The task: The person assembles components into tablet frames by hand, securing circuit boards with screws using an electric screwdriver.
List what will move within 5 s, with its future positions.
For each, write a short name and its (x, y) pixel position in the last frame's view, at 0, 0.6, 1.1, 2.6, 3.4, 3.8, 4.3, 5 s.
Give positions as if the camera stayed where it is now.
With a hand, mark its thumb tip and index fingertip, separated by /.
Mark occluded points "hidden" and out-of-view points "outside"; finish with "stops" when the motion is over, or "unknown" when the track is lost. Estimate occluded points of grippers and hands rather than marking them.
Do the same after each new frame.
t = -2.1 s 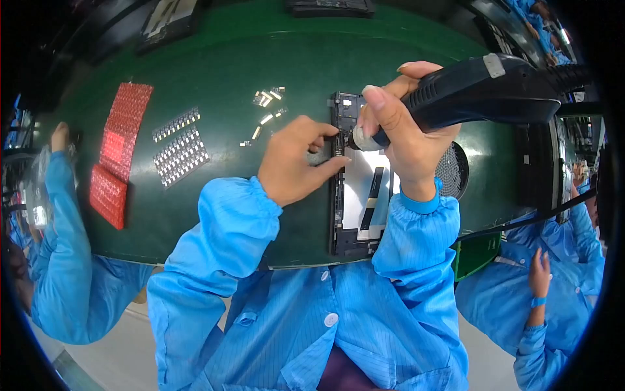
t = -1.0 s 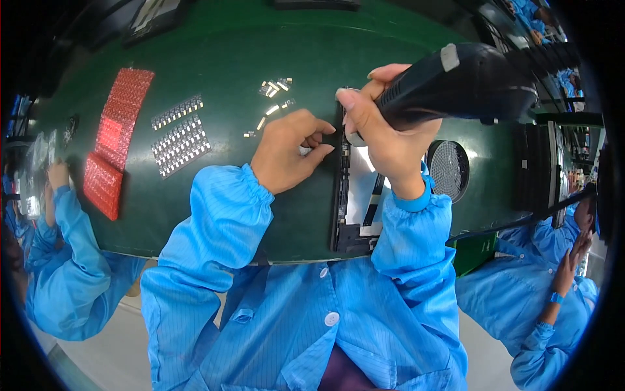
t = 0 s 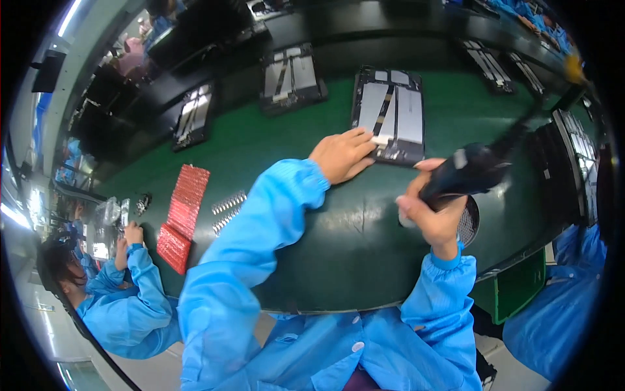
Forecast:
black electric screwdriver: (459, 178) (418, 173) (397, 168) (512, 173) (506, 186) (497, 185) (450, 149) (386, 119)
black tablet frame with silver panel: (389, 115) (167, 140) stops
black tablet frame with silver panel: (291, 78) (289, 76) (268, 77) (382, 208) stops
left hand: (370, 161)/(371, 145) (273, 114)/(279, 89) (229, 90)/(233, 71) (359, 282)/(366, 273) (294, 211)/(293, 203) (306, 210)/(307, 205) (335, 189)/(336, 187) (345, 191)/(346, 189)
right hand: (399, 202)/(419, 163) (380, 193)/(407, 150) (371, 198)/(397, 148) (463, 176)/(485, 157) (462, 177)/(490, 147) (447, 179)/(475, 143) (384, 164)/(412, 115) (326, 155)/(344, 116)

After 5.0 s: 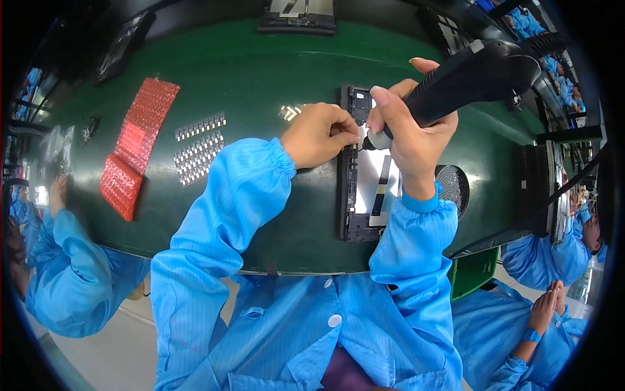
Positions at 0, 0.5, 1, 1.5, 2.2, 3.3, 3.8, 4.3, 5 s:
black electric screwdriver: (459, 84) (455, 83) (446, 78) (435, 74) (527, 144) (524, 161) (472, 102) (451, 102) (475, 124)
black tablet frame with silver panel: (379, 166) (379, 166) (379, 166) (377, 168) (376, 164) (381, 189) (385, 193) stops
left hand: (352, 138)/(352, 136) (353, 135)/(353, 134) (352, 138)/(345, 126) (350, 140)/(344, 129) (345, 132)/(325, 91) (350, 127)/(351, 108) (364, 124)/(365, 112) (365, 127)/(368, 118) (367, 128)/(367, 113)
right hand: (376, 92)/(406, 59) (375, 87)/(405, 56) (368, 87)/(396, 59) (357, 88)/(384, 60) (456, 120)/(483, 102) (487, 138)/(504, 133) (385, 114)/(414, 80) (366, 116)/(394, 87) (392, 121)/(425, 88)

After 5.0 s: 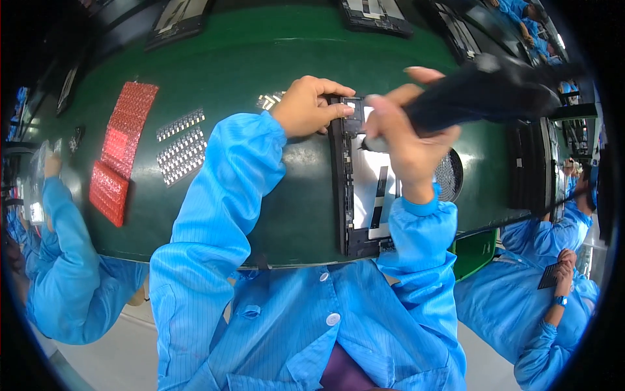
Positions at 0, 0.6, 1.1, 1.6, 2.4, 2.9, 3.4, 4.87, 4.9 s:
black electric screwdriver: (464, 98) (475, 260) (500, 186) (444, 124) (434, 120) (519, 155) (506, 146) (502, 92) (502, 92)
black tablet frame with silver panel: (379, 178) (378, 176) (348, 93) outside outside stops
black tablet frame with silver panel: (376, 14) (376, 14) (376, 14) (376, 14) (416, 19) (390, 166) (392, 171) (370, 161) (369, 159)
left hand: (352, 111)/(351, 97) (324, 245)/(322, 208) (259, 132)/(273, 119) (227, 14)/outside (324, 30)/(345, 10) (324, 234)/(353, 206) (319, 138)/(339, 104) (314, 219)/(336, 197) (312, 218)/(333, 196)
right hand: (376, 100)/(408, 64) (441, 290)/(438, 254) (438, 215)/(461, 144) (397, 134)/(420, 106) (409, 133)/(438, 104) (481, 148)/(499, 135) (472, 137)/(490, 126) (474, 113)/(498, 101) (474, 112)/(497, 102)

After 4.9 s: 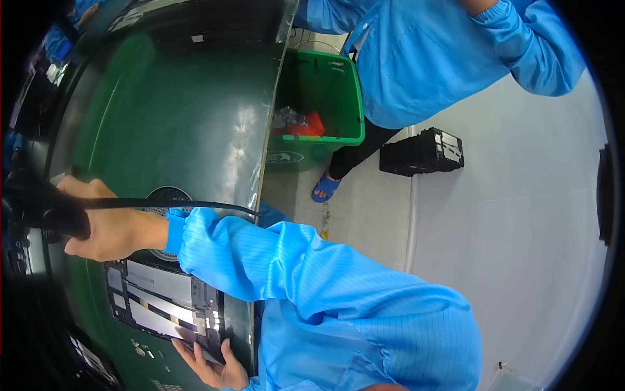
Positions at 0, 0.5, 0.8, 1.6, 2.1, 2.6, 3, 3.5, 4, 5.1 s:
black electric screwdriver: (47, 209) (96, 154) (79, 194) (82, 183) (61, 288) (66, 324) (65, 310) (71, 315) (70, 316) (55, 305)
left hand: (219, 344)/(193, 339) (239, 336)/(206, 333) (168, 371)/(162, 370) (139, 350)/(137, 350) (140, 321)/(141, 319) (144, 314)/(143, 312) stops
right hand: (78, 244)/(59, 204) (85, 226)/(79, 188) (78, 236)/(64, 193) (84, 237)/(69, 191) (84, 320)/(53, 277) (105, 357)/(76, 331) (104, 343)/(78, 325) (108, 347)/(82, 330) (109, 349)/(83, 332) (95, 338)/(54, 301)

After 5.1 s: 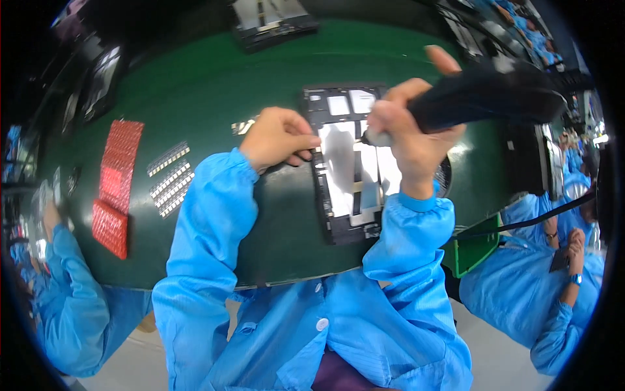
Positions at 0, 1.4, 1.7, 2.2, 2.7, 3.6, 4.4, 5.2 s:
black electric screwdriver: (474, 98) (498, 130) (486, 103) (406, 51) (396, 55) (514, 126) (396, 106) (450, 93)
black tablet frame with silver panel: (271, 20) (271, 20) (271, 20) (271, 20) (271, 20) (271, 20) (271, 20) (213, 17)
left hand: (318, 141)/(311, 141) (302, 141)/(294, 139) (321, 139)/(317, 141) (321, 136)/(319, 137) (320, 138)/(318, 139) (361, 285)/(376, 264) (237, 52)/(241, 39) (119, 78)/(125, 44)
right hand: (374, 101)/(418, 52) (439, 115)/(460, 103) (410, 97)/(439, 66) (317, 85)/(341, 54) (314, 89)/(336, 61) (440, 107)/(470, 85) (360, 125)/(378, 109) (408, 114)/(431, 86)

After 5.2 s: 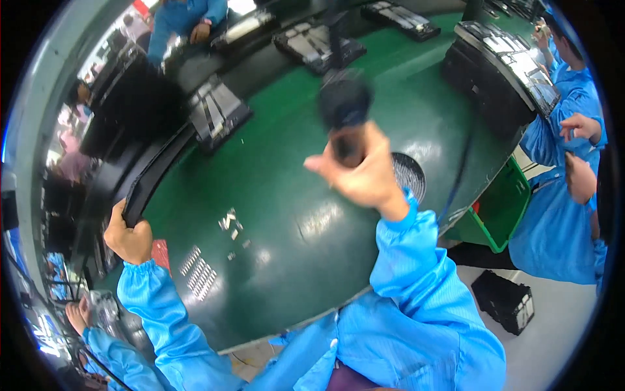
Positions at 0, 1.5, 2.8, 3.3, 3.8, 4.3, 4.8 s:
black electric screwdriver: (345, 112) (423, 112) (345, 141) (274, 140) (263, 151) (255, 161) (396, 109)
black tablet frame with silver panel: (156, 174) (310, 224) stops
left hand: (132, 219)/(124, 198) (348, 292)/(344, 276) (272, 218)/(276, 215) (280, 215)/(276, 210) (278, 217)/(270, 214) (275, 213)/(272, 209) (271, 215)/(258, 218)
right hand: (311, 162)/(325, 119) (371, 145)/(385, 117) (296, 180)/(303, 128) (237, 198)/(237, 157) unknown

